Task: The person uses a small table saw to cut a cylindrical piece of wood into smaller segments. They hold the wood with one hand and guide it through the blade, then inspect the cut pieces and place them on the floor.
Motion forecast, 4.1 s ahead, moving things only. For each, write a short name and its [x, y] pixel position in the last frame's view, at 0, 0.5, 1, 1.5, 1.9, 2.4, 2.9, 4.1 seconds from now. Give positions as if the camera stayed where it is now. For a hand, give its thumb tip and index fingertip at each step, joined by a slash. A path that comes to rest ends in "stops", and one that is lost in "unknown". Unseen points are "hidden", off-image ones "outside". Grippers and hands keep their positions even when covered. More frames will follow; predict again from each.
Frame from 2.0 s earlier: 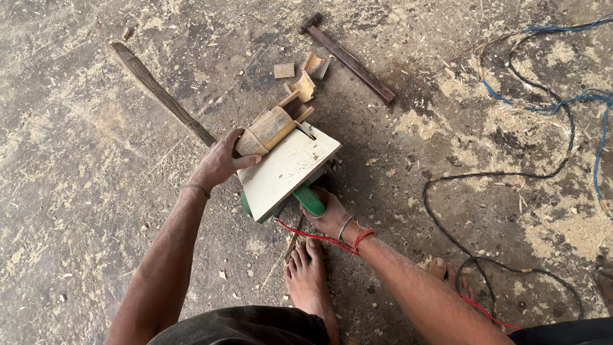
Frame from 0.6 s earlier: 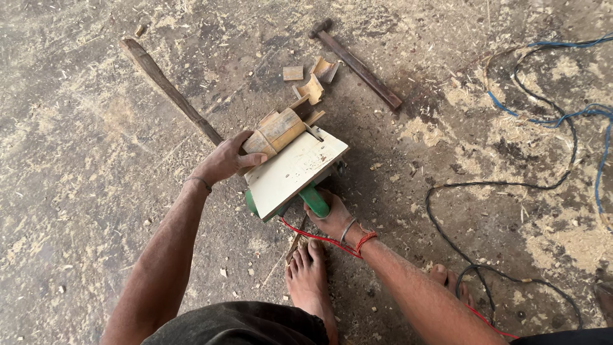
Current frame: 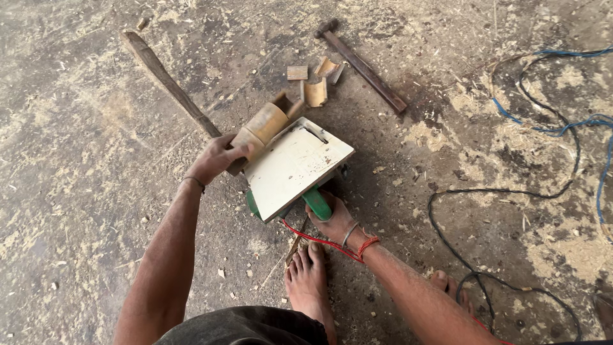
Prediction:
cylindrical bamboo piece: [262, 129] [246, 129] [242, 117] [237, 109] [231, 111] [224, 143] [223, 137] [231, 128]
left hand: [248, 147]/[246, 142] [237, 144]/[227, 144] [236, 126]/[225, 139] [232, 122]/[222, 129] [225, 130]/[209, 124] [207, 142]/[232, 147] [193, 134]/[214, 140] [226, 158]/[206, 131]

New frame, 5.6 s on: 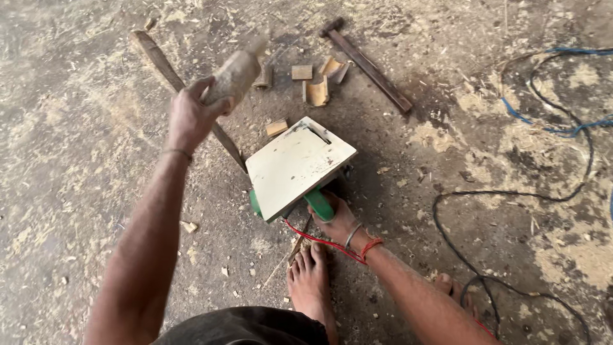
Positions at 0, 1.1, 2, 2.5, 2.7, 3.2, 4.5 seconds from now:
cylindrical bamboo piece: [233, 80] [233, 77] [243, 140] [244, 145] [246, 143] [245, 142] [238, 156]
left hand: [225, 103]/[213, 82] [223, 99]/[218, 79] [242, 168]/[223, 139] [222, 161]/[222, 157] [228, 169]/[225, 159] [239, 172]/[220, 166] [200, 176]/[220, 170]

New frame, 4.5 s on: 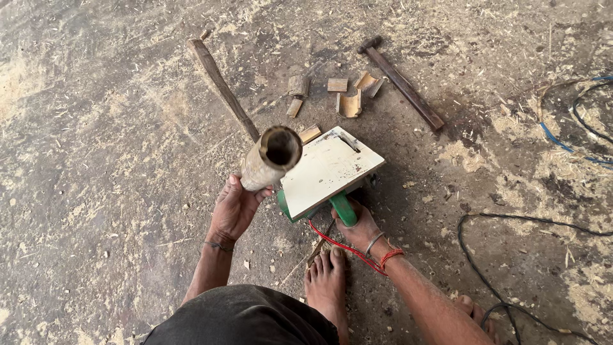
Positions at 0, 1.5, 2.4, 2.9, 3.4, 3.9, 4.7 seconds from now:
cylindrical bamboo piece: [269, 159] [263, 173] [262, 173] [274, 150] [299, 137] [312, 130] [322, 126]
left hand: [233, 174]/[251, 170] [239, 197]/[252, 201] [266, 205]/[240, 187] [268, 181]/[251, 158] [285, 162]/[277, 144] [295, 150]/[288, 137] [304, 146]/[299, 135]

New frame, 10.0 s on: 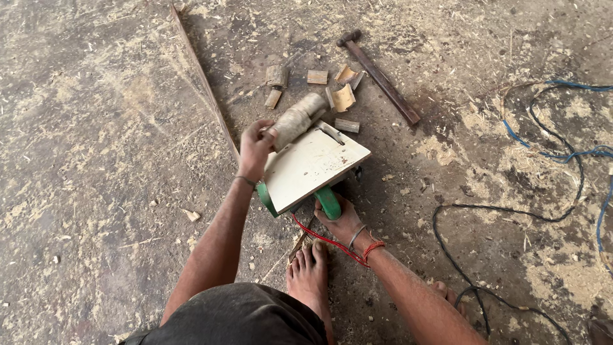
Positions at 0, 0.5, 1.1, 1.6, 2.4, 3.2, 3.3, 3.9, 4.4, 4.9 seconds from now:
cylindrical bamboo piece: [297, 121] [284, 124] [295, 122] [297, 123] [299, 123] stops
left hand: [274, 130]/[273, 119] [277, 142]/[257, 119] [287, 140]/[270, 118] [287, 141]/[273, 121] [290, 142]/[276, 121] [290, 145]/[279, 121] stops

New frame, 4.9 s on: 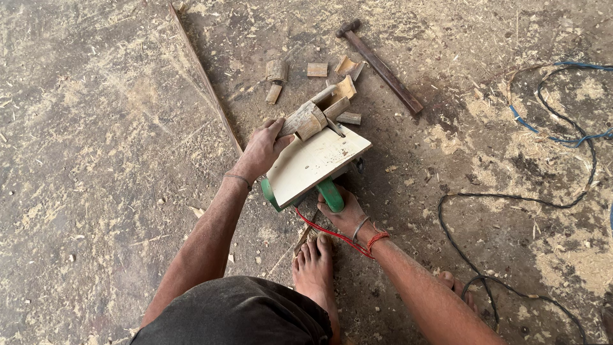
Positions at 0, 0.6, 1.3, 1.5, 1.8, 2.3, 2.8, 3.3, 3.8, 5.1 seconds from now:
left hand: [293, 138]/[282, 121] [291, 137]/[282, 122] [290, 133]/[281, 123] [289, 131]/[281, 122] [287, 130]/[280, 122] [285, 127]/[278, 122] [284, 129]/[277, 129] [283, 129]/[279, 122] [281, 130]/[278, 124] [287, 136]/[286, 133]

